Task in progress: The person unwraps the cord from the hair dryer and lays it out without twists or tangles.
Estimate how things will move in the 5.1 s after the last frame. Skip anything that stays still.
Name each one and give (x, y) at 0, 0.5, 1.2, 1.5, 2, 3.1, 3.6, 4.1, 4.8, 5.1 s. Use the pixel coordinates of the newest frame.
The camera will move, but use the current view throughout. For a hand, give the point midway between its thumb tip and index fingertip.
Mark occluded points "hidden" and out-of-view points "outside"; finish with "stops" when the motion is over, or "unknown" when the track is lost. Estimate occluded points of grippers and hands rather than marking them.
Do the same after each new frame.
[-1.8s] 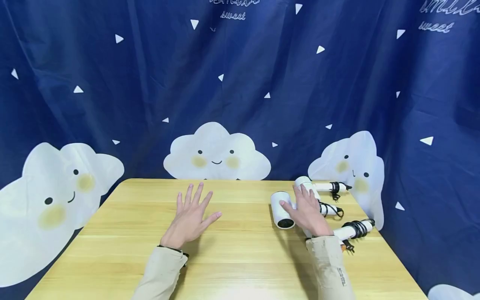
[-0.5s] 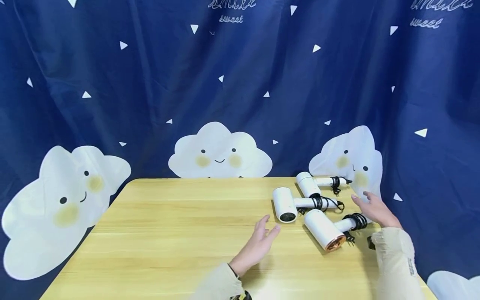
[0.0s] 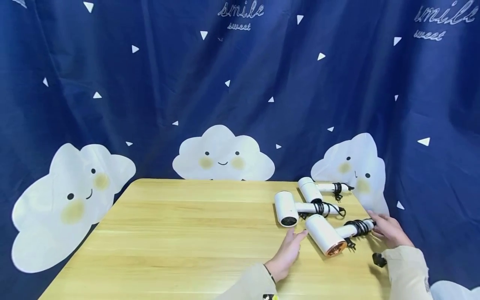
white hair dryer with copper ring and black cord: (337, 233) (333, 236) (324, 231) (316, 224) (292, 206) (233, 187) (232, 184) (225, 188) (222, 189) (220, 189)
left hand: (300, 231) (316, 234) (308, 224) (300, 218) (275, 203) (213, 186) (210, 186) (213, 191) (212, 196) (210, 196)

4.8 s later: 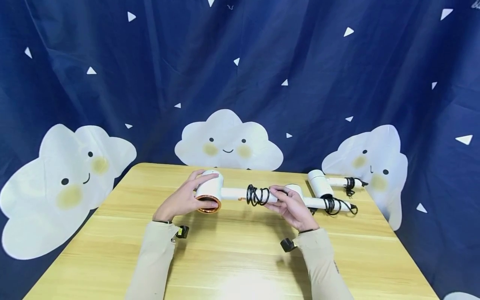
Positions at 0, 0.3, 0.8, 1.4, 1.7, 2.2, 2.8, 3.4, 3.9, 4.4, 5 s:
white hair dryer with copper ring and black cord: (227, 193) (225, 193) (226, 195) (228, 197) (229, 198) (232, 201) (233, 203) (233, 203) (230, 199) (227, 193) (220, 186)
left hand: (215, 191) (213, 191) (214, 191) (216, 193) (217, 194) (221, 196) (222, 199) (222, 198) (218, 194) (215, 189) (207, 184)
right hand: (270, 190) (280, 184) (271, 192) (262, 199) (265, 201) (265, 197) (271, 194) (272, 186) (268, 184) (262, 187) (254, 202)

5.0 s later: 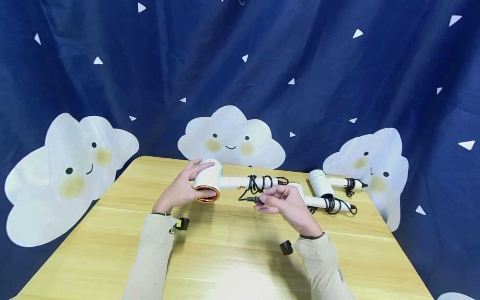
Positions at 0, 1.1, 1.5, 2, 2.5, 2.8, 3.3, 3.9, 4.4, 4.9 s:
white hair dryer with copper ring and black cord: (226, 182) (225, 181) (226, 183) (229, 187) (232, 191) (232, 191) (231, 189) (227, 185) (221, 180) (220, 179)
right hand: (259, 199) (252, 220) (259, 209) (281, 195) (290, 178) (291, 177) (288, 177) (278, 185) (270, 192) (268, 215)

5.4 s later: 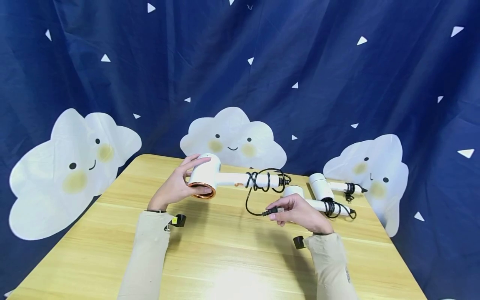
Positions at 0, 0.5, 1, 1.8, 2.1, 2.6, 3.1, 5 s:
white hair dryer with copper ring and black cord: (223, 178) (225, 180) (227, 182) (231, 188) (231, 188) (229, 186) (227, 183) (224, 181)
left hand: (207, 175) (209, 177) (212, 178) (218, 182) (218, 183) (215, 180) (212, 179) (209, 177)
right hand: (268, 215) (273, 203) (287, 192) (305, 175) (304, 173) (292, 184) (279, 190) (289, 191)

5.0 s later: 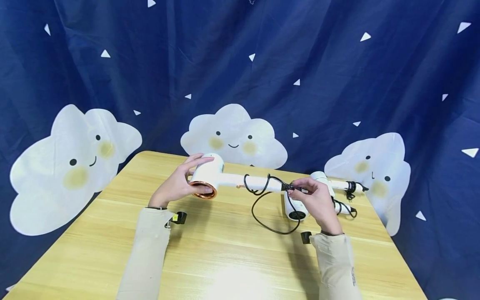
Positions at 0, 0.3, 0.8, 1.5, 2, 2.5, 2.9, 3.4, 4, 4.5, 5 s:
white hair dryer with copper ring and black cord: (224, 179) (227, 183) (230, 187) (231, 187) (228, 182) (224, 176) (224, 175) (224, 175) (226, 179) (228, 183) (233, 189)
left hand: (210, 175) (213, 177) (217, 181) (218, 182) (214, 177) (209, 172) (208, 171) (208, 171) (210, 174) (214, 178) (221, 183)
right hand: (289, 189) (292, 183) (302, 173) (297, 177) (276, 203) (273, 217) (282, 207) (282, 198) (287, 190) (291, 180) (291, 177)

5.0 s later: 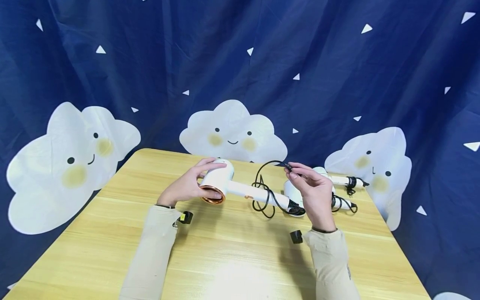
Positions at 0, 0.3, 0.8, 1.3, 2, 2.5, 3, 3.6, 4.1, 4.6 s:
white hair dryer with copper ring and black cord: (232, 187) (232, 184) (226, 175) (220, 166) (227, 179) (230, 189) (226, 184) (209, 174) (195, 165) (203, 154)
left hand: (220, 181) (219, 178) (212, 171) (205, 164) (212, 173) (217, 181) (213, 180) (196, 170) (181, 164) (185, 154)
right hand: (290, 174) (277, 182) (254, 213) (255, 263) (270, 202) (298, 171) (337, 167) (398, 176) (471, 201) (384, 214)

